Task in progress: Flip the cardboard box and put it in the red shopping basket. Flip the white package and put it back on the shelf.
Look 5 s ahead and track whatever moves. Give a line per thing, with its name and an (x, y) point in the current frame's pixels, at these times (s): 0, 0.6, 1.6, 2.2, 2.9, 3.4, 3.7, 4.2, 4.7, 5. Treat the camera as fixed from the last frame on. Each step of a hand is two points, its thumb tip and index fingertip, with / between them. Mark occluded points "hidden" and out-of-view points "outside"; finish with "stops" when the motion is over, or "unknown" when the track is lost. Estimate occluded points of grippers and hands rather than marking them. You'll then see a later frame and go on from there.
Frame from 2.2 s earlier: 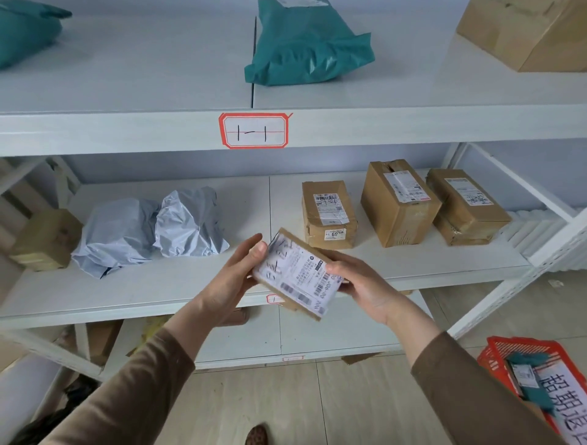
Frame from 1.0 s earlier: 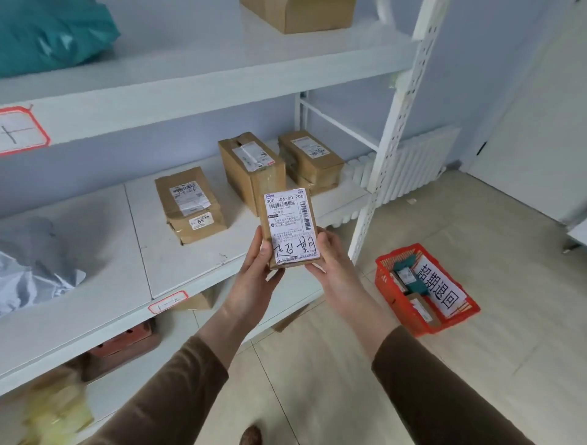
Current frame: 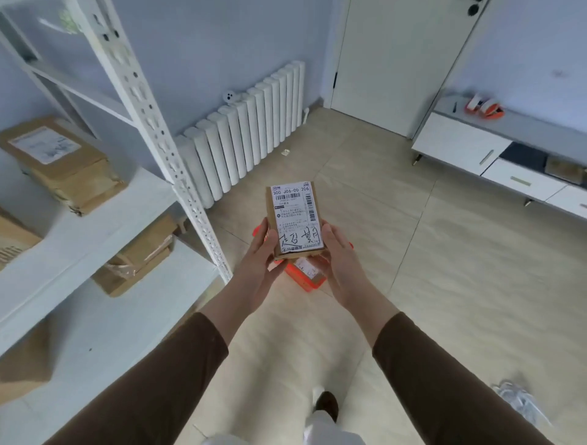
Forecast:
flat cardboard box with white label: (295, 218) (340, 175) (322, 229) (315, 240) (317, 250) (316, 251) (318, 245) (318, 245) (318, 245) hidden
left hand: (278, 230)/(276, 212) (330, 188)/(319, 186) (320, 237)/(319, 238) (316, 247)/(302, 247) (319, 256)/(302, 245) (319, 256)/(302, 245) (319, 250)/(300, 240) (305, 195)/(277, 185) (173, 219)/(144, 211) outside
right hand: (323, 228)/(313, 226) (356, 185)/(349, 188) (329, 231)/(326, 235) (320, 244)/(320, 247) (322, 254)/(325, 255) (322, 257)/(321, 261) (322, 243)/(321, 248) (302, 178)/(298, 175) (187, 150)/(170, 144) outside

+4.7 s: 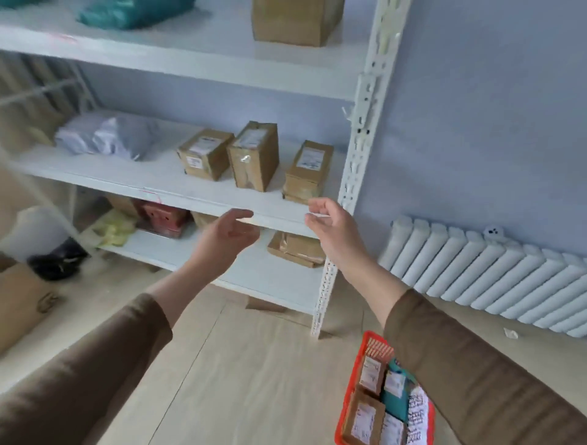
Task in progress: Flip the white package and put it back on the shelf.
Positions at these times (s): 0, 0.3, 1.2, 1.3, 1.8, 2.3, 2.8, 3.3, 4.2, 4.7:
crumpled white plastic package: (125, 137) (125, 137) (125, 137) (125, 137) (125, 137) (112, 131) (56, 118) (21, 105) (53, 122) (94, 115)
left hand: (257, 234)/(255, 217) (88, 197)/(91, 185) (25, 124)/(30, 123) (33, 122)/(38, 122) (88, 117)/(96, 117) (107, 127)/(112, 129) (37, 111)/(67, 127) (26, 134)/(19, 101) (49, 126)/(70, 128) (103, 122)/(107, 130)
right hand: (306, 214)/(306, 204) (148, 178)/(152, 167) (70, 115)/(76, 112) (73, 113)/(84, 112) (102, 112)/(125, 120) (116, 127)/(124, 133) (68, 132)/(68, 126) (61, 128)/(42, 121) (64, 127)/(92, 137) (111, 123)/(108, 126)

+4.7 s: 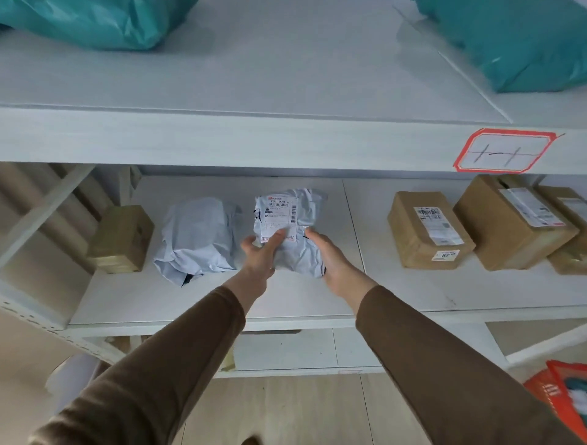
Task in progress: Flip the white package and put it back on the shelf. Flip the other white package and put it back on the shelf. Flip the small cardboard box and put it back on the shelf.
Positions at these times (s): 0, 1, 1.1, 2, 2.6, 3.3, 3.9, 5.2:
crumpled white plastic package: (289, 229) (275, 229) stops
white plastic package: (198, 239) (200, 236) (199, 238) (253, 303) (248, 321) (184, 236) stops
small taped cardboard box: (121, 239) (121, 239) (121, 239) (121, 239) (121, 239) (121, 239) (121, 239) (214, 275)
left hand: (285, 231)/(262, 235) (181, 231)/(159, 235) (182, 235)/(176, 240) (236, 368)/(209, 313) (173, 339)/(159, 278) (170, 251)/(168, 246) (153, 233)/(139, 211) (175, 300)/(162, 265)
right hand: (303, 231)/(295, 237) (206, 233)/(218, 226) (208, 238)/(215, 234) (326, 302)/(297, 299) (269, 349)/(275, 304) (200, 246)/(206, 241) (173, 228)/(182, 205) (247, 293)/(212, 297)

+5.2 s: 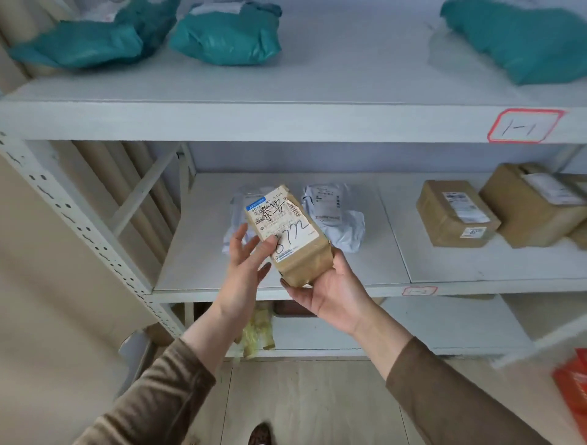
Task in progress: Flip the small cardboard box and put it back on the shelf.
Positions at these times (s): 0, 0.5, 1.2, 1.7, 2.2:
small taped cardboard box: (289, 235) (317, 241) (216, 239) (190, 221) (198, 224)
left hand: (278, 240)/(255, 223) (312, 283)/(288, 211) (199, 233)/(205, 236) (179, 232)/(183, 228) (185, 235)/(190, 228)
right hand: (322, 242)/(292, 249) (350, 249)/(335, 247) (224, 237)/(228, 231) (195, 227)/(194, 230) (202, 241)/(197, 231)

